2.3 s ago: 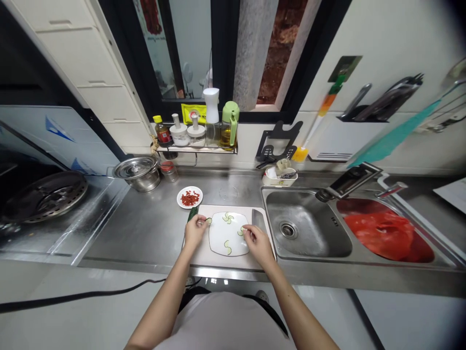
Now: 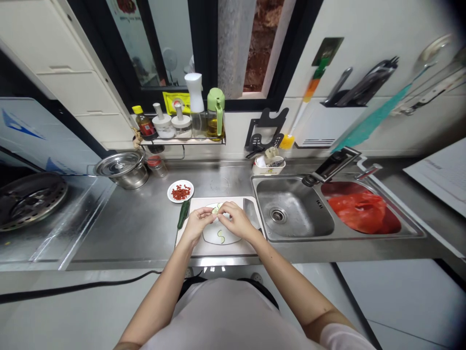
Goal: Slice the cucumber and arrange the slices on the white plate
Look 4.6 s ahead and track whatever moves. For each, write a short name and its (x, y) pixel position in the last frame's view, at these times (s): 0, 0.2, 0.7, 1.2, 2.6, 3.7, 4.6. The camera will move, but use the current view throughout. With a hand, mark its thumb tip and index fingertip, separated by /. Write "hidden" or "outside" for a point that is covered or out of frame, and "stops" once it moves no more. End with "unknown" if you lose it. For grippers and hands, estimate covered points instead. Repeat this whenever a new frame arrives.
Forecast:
thin cucumber slice: (216, 210) (215, 212) (215, 217) (216, 218) (220, 235) stops
left hand: (218, 215)/(215, 211) (218, 216)/(214, 212) (218, 222)/(212, 216) (218, 222)/(214, 216) (217, 236)/(216, 234) stops
right hand: (219, 215)/(219, 217) (219, 216)/(219, 218) (219, 220)/(219, 222) (219, 221)/(219, 222) (224, 231)/(220, 233) stops

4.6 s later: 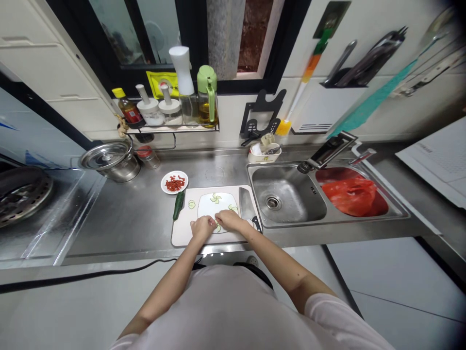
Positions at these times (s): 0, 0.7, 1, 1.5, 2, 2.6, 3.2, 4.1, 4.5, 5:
thin cucumber slice: (191, 205) (191, 205) (191, 205) (191, 205) (191, 205) (191, 205) (191, 204) (201, 198) (208, 195) (209, 197)
left hand: (215, 223)/(214, 225) (216, 223)/(214, 225) (216, 223)/(213, 225) (215, 223)/(213, 226) (214, 223)/(215, 226) (210, 217)/(211, 220) (192, 204)/(188, 204) (200, 196)/(199, 195) (203, 192)/(199, 191) (206, 194)/(207, 202)
right hand: (219, 220)/(219, 222) (221, 220)/(221, 222) (221, 220)/(221, 221) (221, 221)/(220, 221) (222, 221)/(221, 221) (221, 214)/(221, 217) (232, 208)/(232, 212) (220, 201)/(219, 200) (213, 193)/(211, 195) (220, 200)/(211, 200)

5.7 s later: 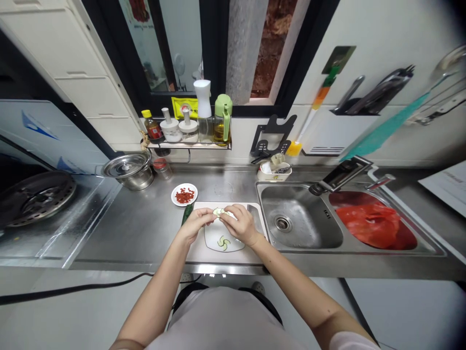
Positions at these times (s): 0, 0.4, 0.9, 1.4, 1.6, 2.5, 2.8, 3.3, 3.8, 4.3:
thin cucumber slice: (218, 212) (216, 211) (214, 213) (214, 214) (214, 215) (212, 222) stops
left hand: (218, 216)/(215, 218) (217, 215)/(214, 215) (217, 214)/(214, 217) (217, 215)/(214, 217) (217, 215)/(214, 217) (214, 222)/(209, 222) (210, 224)/(208, 224) stops
right hand: (224, 218)/(219, 216) (220, 216)/(218, 216) (218, 215)/(218, 218) (218, 214)/(218, 219) (217, 215)/(217, 219) (215, 222)/(215, 225) (214, 224)/(214, 227) stops

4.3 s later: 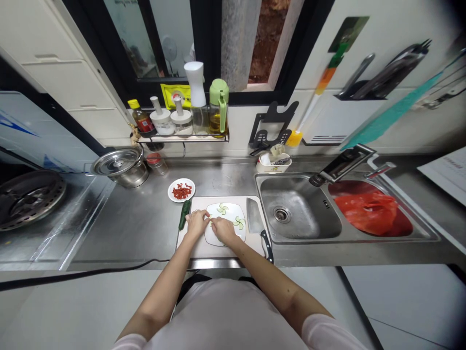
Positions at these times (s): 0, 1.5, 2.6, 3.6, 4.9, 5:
thin cucumber slice: hidden hidden (197, 210) (218, 204) stops
left hand: (208, 218)/(209, 217) (196, 213)/(197, 210) (196, 211)/(197, 210) (211, 201)/(208, 200) (218, 203)/(216, 207) (218, 203)/(217, 206)
right hand: (214, 223)/(212, 222) (215, 219)/(214, 214) (238, 221)/(235, 220) (224, 204)/(221, 206) stops

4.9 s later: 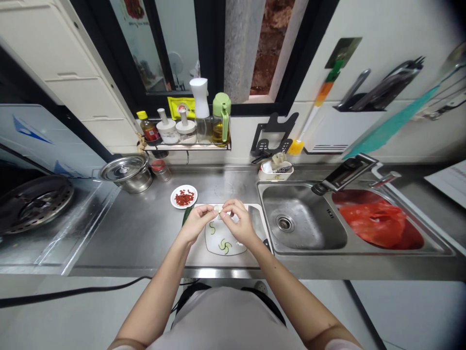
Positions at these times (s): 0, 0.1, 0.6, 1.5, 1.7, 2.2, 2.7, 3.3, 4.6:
thin cucumber slice: (218, 212) (218, 212) (218, 212) (217, 214) (214, 216) (212, 224) (211, 226) stops
left hand: (219, 211)/(217, 214) (219, 210)/(218, 213) (219, 211)/(217, 215) (216, 213)/(214, 213) (214, 215)/(210, 208) (208, 223)/(209, 220) (207, 226)/(209, 225) (207, 227)/(209, 226) (211, 225)/(208, 225)
right hand: (222, 213)/(221, 216) (222, 213)/(221, 215) (221, 212)/(221, 216) (218, 212)/(220, 216) (215, 212)/(219, 214) (216, 222)/(216, 223) stops

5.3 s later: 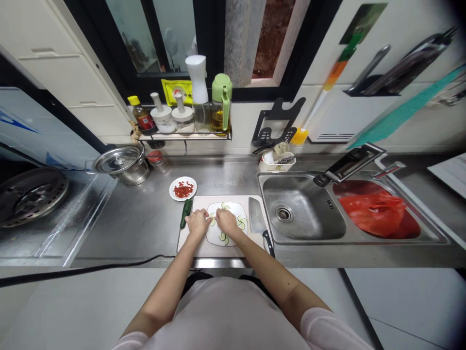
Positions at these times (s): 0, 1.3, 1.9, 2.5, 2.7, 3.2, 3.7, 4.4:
small red chili piece: hidden hidden hidden hidden hidden hidden (182, 182) (203, 184)
left hand: (211, 218)/(207, 217) (210, 218)/(206, 216) (210, 217)/(210, 219) (201, 215)/(201, 211) (203, 219)/(203, 215) (203, 221)/(204, 217) (198, 221)/(199, 218) (205, 217)/(205, 214)
right hand: (217, 216)/(218, 216) (228, 213)/(229, 215) (231, 213)/(231, 214) (229, 204)/(228, 205) (216, 193)/(215, 194) (187, 182)/(185, 184) (183, 181)/(183, 184) (204, 184)/(205, 184)

